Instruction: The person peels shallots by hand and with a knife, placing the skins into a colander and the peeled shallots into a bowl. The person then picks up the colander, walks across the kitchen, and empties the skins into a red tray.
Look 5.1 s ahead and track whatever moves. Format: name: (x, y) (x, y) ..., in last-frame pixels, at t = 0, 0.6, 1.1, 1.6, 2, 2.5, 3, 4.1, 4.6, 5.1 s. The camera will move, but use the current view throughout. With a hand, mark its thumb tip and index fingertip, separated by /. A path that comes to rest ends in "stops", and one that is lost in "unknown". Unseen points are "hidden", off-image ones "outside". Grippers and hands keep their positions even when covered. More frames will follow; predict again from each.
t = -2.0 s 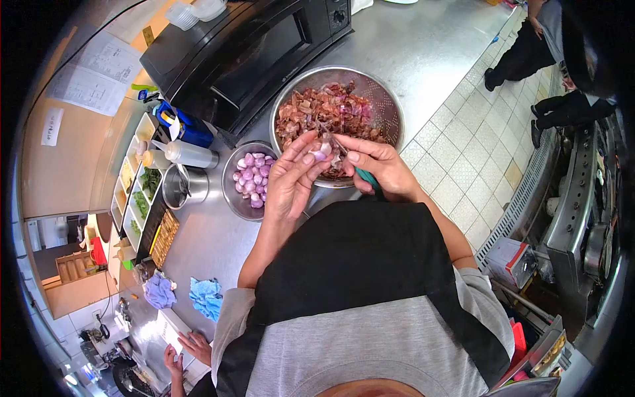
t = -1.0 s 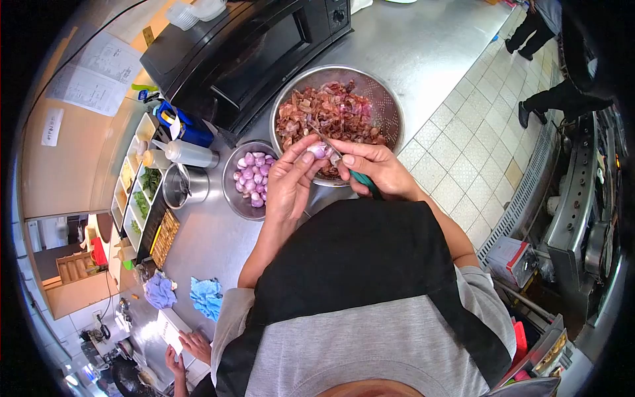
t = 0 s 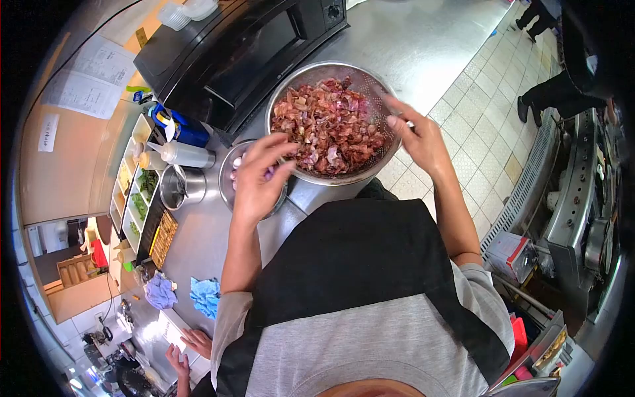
green-handled paring knife: (381, 144) (406, 131) (407, 133) (409, 135) (413, 140) (412, 139) (410, 141) (367, 131) (371, 140) (349, 156)
yellowish-brown shallot: hidden hidden hidden hidden hidden hidden hidden (344, 138) (344, 144) (321, 136)
left hand: (287, 166)/(290, 142) (337, 137)/(360, 124) (321, 134)/(342, 91) (330, 149)/(344, 111) (329, 129)/(337, 108) (333, 130)/(325, 91) (330, 159)/(329, 151) (338, 136)/(350, 132) (331, 149)/(329, 133) (313, 140)/(319, 130)
right hand: (390, 120)/(387, 100) (397, 132)/(404, 111) (396, 133)/(399, 113) (397, 130)/(398, 117) (394, 135)/(396, 135) (392, 134)/(396, 138) (389, 136)/(392, 137) (354, 145)/(359, 132) (352, 144)/(354, 137) (349, 159)/(334, 132)

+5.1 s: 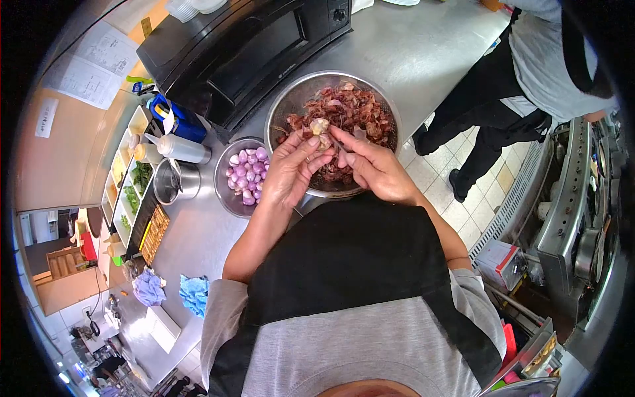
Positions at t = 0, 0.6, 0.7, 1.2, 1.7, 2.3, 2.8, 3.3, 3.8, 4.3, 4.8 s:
green-handled paring knife: (348, 157) (353, 163) (353, 163) (351, 164) (352, 163) (346, 165) (362, 153) (344, 173) (342, 171) (332, 168) (341, 163)
yellowish-brown shallot: (321, 136) (322, 138) (322, 139) (321, 140) (320, 141) (317, 145) (312, 146) (320, 149) stops
left hand: (313, 139)/(319, 130) (312, 143)/(319, 133) (311, 142)/(317, 133) (319, 148)/(317, 131) (310, 148)/(309, 132) (310, 151)/(308, 131) (304, 152)/(305, 134) (314, 155)/(311, 139) stops
right hand: (348, 160)/(335, 133) (349, 154)/(333, 137) (349, 154)/(333, 138) (347, 156)/(333, 138) (349, 158)/(339, 130) (345, 159)/(329, 141) (359, 147)/(350, 126) (340, 165)/(325, 140) (340, 165)/(328, 140) (334, 171)/(324, 144) (343, 155)/(326, 145)

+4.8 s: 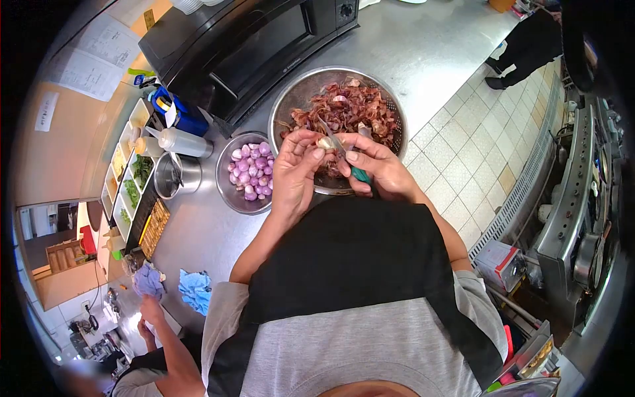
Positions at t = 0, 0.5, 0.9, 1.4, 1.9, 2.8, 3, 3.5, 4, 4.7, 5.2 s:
steel colander of shallot skins: (338, 129) (338, 129) (338, 129) (336, 130) (348, 123) (458, 168) (459, 182) (452, 231) (447, 217) (442, 233) (433, 229)
green-handled paring knife: (347, 161) (370, 154) (334, 161) (365, 142) (417, 133) (466, 246) (462, 257) (449, 284) (456, 269) (446, 277) (426, 263)
steel bowl of peeled shallots: (252, 173) (252, 173) (252, 173) (252, 173) (253, 172) (217, 200) (217, 200) (217, 200) (217, 200) (217, 200) hidden
light blue cleaning cloth: (195, 291) (195, 291) (195, 291) (195, 291) (195, 291) (222, 281) (256, 249) (310, 120) (370, 147) (329, 141) hidden
yellowish-brown shallot: (325, 144) (330, 157) hidden hidden hidden hidden hidden hidden hidden hidden hidden
left hand: (319, 151)/(312, 134) (288, 138)/(303, 115) (241, 130)/(295, 105) (297, 159)/(305, 128) (237, 202)/(228, 187) (232, 275)/(220, 265) (265, 249)/(268, 237) (324, 118)/(311, 103) (359, 152)/(367, 142) (357, 165)/(360, 152) (340, 214)/(338, 212)
right hand: (350, 153)/(333, 142) (366, 148)/(352, 127) (344, 163)/(321, 138) (367, 145)/(365, 134) (389, 130)/(405, 119) (474, 215)/(471, 214) (473, 229)/(469, 227) (461, 264)/(460, 261) (464, 247)/(461, 247) (455, 258)/(452, 258) (435, 250)/(435, 249)

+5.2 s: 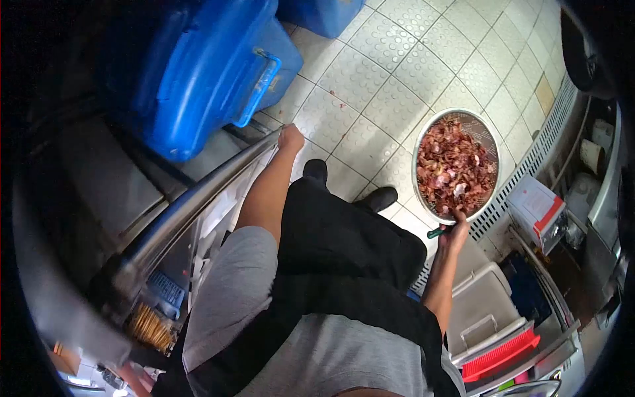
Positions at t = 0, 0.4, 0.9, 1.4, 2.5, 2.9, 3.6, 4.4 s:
steel colander of shallot skins: (456, 167) (460, 170) (463, 173) (463, 176) (456, 154) (466, 128) (487, 214) (542, 38)
green-handled paring knife: (440, 231) (436, 223) (434, 224) (434, 226) (436, 195) (440, 178) (458, 313) (557, 350)
left hand: (296, 135)/(295, 132) (285, 120)/(277, 115) (325, 91)/(327, 91) (342, 104)/(343, 103) (469, 120)/(473, 119) (464, 101)/(478, 96) (467, 224)/(453, 211) (532, 23)/(521, 34)
right hand: (457, 210)/(456, 208) (453, 208)/(453, 204) (451, 210)/(451, 205) (453, 211)/(451, 209) (451, 184)/(450, 182) (453, 164)/(452, 159) (471, 291)/(464, 290) (563, 310)/(563, 305)

